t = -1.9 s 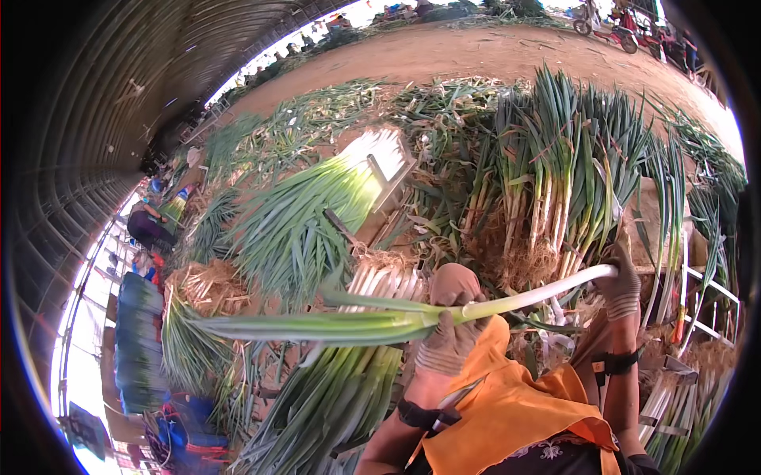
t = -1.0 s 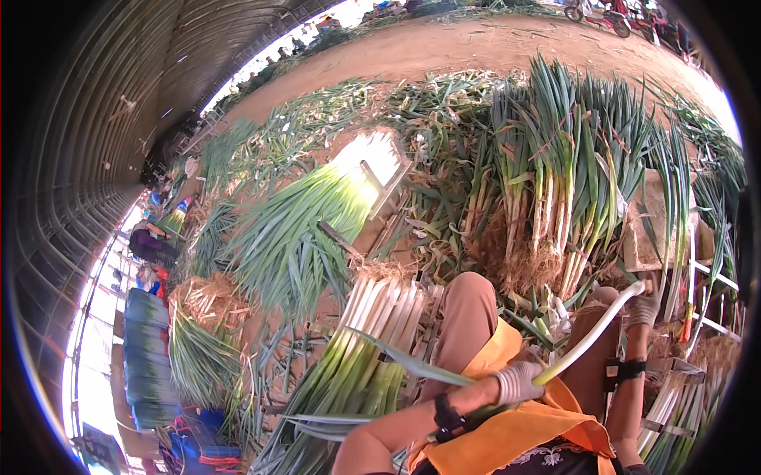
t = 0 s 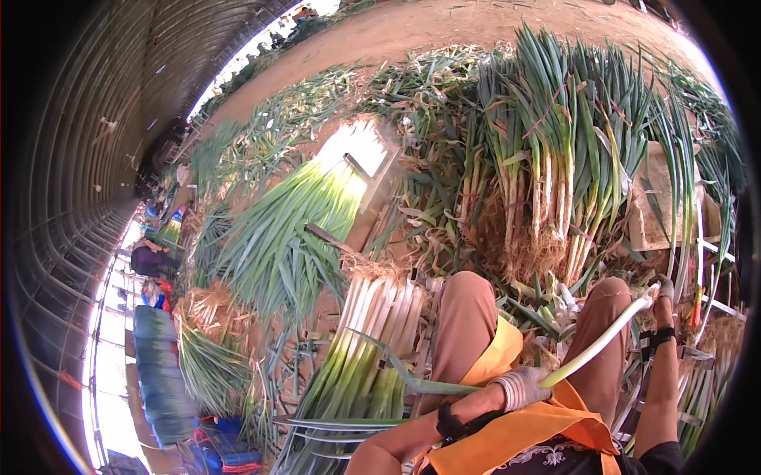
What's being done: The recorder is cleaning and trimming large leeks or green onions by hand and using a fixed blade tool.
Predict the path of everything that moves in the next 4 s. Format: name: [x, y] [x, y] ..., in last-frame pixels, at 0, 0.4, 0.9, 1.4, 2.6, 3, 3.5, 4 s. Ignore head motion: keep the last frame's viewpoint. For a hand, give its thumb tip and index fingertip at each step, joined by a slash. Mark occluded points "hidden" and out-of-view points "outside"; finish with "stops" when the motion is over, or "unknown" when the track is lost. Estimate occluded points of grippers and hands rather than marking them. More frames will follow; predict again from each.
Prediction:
leek with bent white stem: [542, 382] [545, 387] [532, 353] [519, 363] [578, 337] [569, 384] [585, 378] [582, 375]
left hand: [549, 391]/[543, 384] [552, 395]/[546, 391] [539, 363]/[537, 348] [515, 374]/[505, 360] [576, 352]/[563, 331] [573, 395]/[564, 379] [576, 411]/[571, 397] [575, 402]/[572, 394]
right hand: [659, 271]/[653, 271] [660, 283]/[654, 282] [639, 289]/[641, 296] [572, 294]/[560, 296] [636, 272]/[616, 239] [728, 155]/[696, 138] unknown

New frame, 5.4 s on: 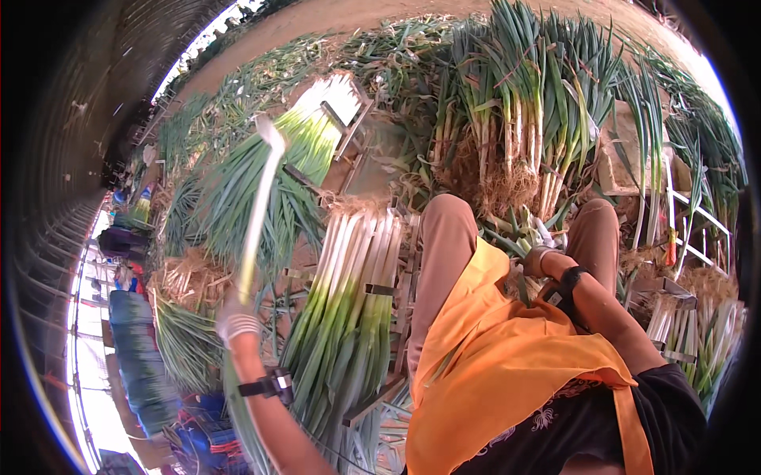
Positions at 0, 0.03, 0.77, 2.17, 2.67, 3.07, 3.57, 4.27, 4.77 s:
leek with bent white stem: [244, 294] [255, 297] [332, 318] [335, 319] [322, 324] [332, 322] [335, 315] stops
left hand: [250, 298]/[237, 285] [263, 300]/[251, 289] [333, 331]/[326, 329] [338, 332]/[329, 329] [325, 332]/[315, 328] [332, 337]/[330, 331] [336, 326]/[331, 324] stops
right hand: [526, 275]/[530, 272] [529, 273]/[532, 271] [385, 230]/[382, 226] [384, 207]/[389, 207] [349, 298]/[346, 297] [372, 310]/[363, 306] [352, 296]/[351, 295] [368, 261]/[365, 261] [475, 135]/[473, 134]

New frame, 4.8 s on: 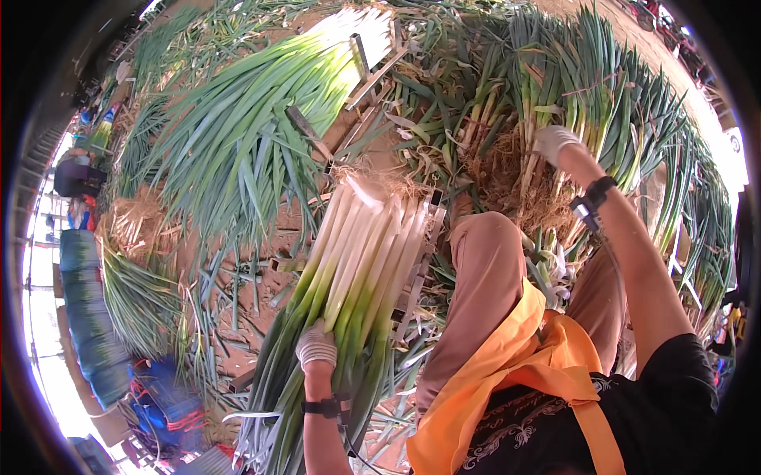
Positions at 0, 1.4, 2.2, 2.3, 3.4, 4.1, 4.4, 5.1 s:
leek with bent white stem: [329, 318] [336, 309] [346, 294] [346, 294] [364, 263] [364, 263] [364, 263] hidden
left hand: [331, 333]/[322, 325] [330, 342]/[321, 332] [332, 336]/[323, 340] [332, 335]/[324, 340] [349, 351]/[315, 326] [263, 430]/[259, 427] [356, 302]/[325, 283] [367, 289]/[339, 270]
right hand: [547, 149]/[543, 144] [433, 177]/[431, 178] [378, 249]/[376, 246] [377, 249]/[375, 246] [364, 277]/[358, 273] [369, 277]/[360, 272] [368, 271]/[363, 266] [393, 176]/[398, 183]

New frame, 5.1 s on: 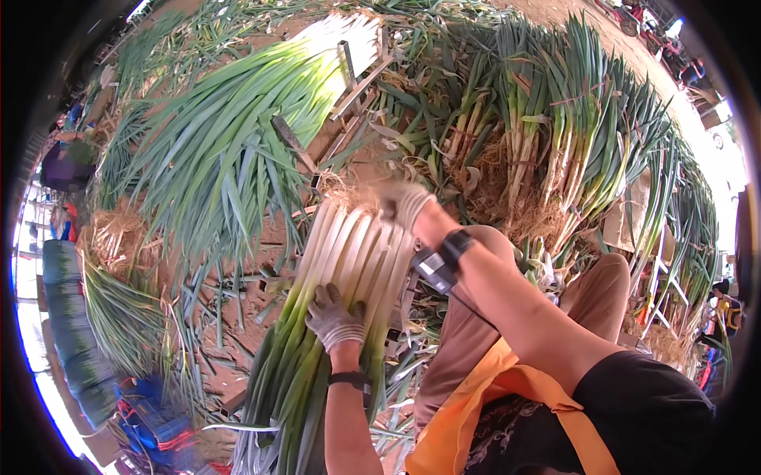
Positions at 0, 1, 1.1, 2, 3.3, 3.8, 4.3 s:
thick straight leek: hidden hidden hidden [594, 195] [605, 229] [652, 229] [656, 238]
left hand: [359, 304]/[329, 284] [356, 303]/[328, 285] [352, 303]/[324, 286] [528, 208]/[524, 207] [587, 216]/[596, 233] [653, 221]/[647, 214] [666, 242]/[660, 223]
right hand: [387, 187]/[392, 195] [439, 118]/[436, 121] [497, 163]/[495, 154] [561, 229]/[559, 229] [582, 348]/[564, 342] [617, 326]/[598, 331] [613, 350]/[599, 348]

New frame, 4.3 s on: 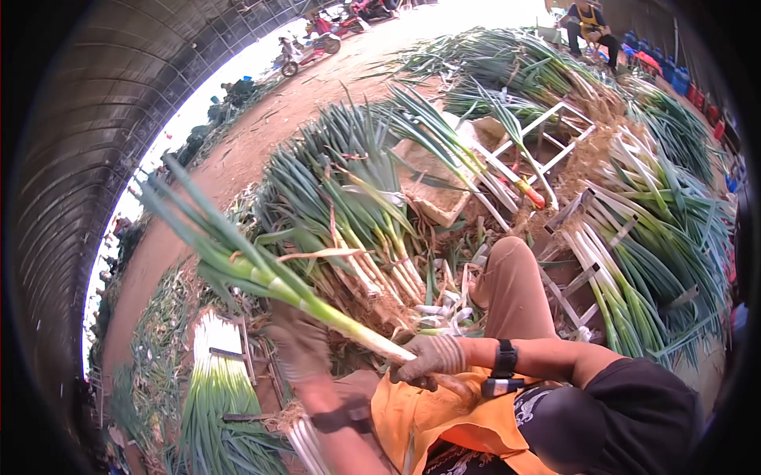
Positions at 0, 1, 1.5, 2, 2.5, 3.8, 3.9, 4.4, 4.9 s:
thick straight leek: [315, 306] [301, 297] [298, 309] [302, 288] [298, 288] [322, 255] [323, 259] [299, 277] [322, 304]
left hand: [305, 312]/[306, 297] [282, 273]/[274, 276] [275, 276]/[268, 276] [333, 321]/[334, 315] [345, 322]/[340, 300] [406, 349]/[410, 344] [405, 351]/[408, 344] [332, 307]/[321, 275] [297, 282]/[285, 273]
right hand: [399, 380]/[403, 382] [357, 305]/[349, 296] [388, 376]/[385, 371] [401, 380]/[404, 376] [421, 379]/[406, 375] [421, 360]/[407, 360] [423, 356]/[409, 355] [404, 356]/[399, 335] [386, 334]/[369, 304]

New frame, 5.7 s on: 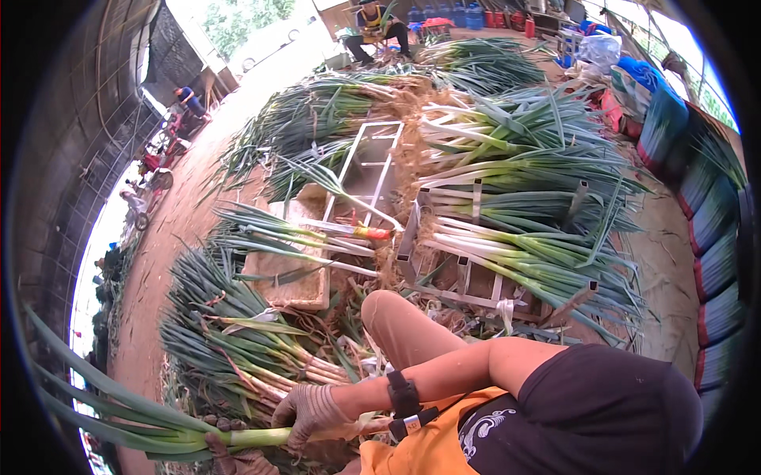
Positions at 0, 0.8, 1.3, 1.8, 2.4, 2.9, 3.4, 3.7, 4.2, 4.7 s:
thick straight leek: [238, 439] [249, 441] [253, 467] [258, 468] [261, 465] [266, 468] [276, 469] [278, 472] outside outside
left hand: [217, 435]/[213, 421] [215, 442]/[209, 420] [228, 461]/[224, 455] [243, 454]/[224, 461] [243, 452]/[224, 456] [244, 458]/[230, 460] [255, 459]/[240, 461] [255, 465]/[239, 465] outside outside
right hand: [297, 446]/[283, 436] [318, 436]/[305, 428] [336, 344]/[326, 337] [334, 466]/[330, 461] [315, 457]/[306, 455] [333, 449]/[328, 441] [348, 456]/[350, 445] [392, 458]/[390, 447] [395, 406]/[389, 400] outside

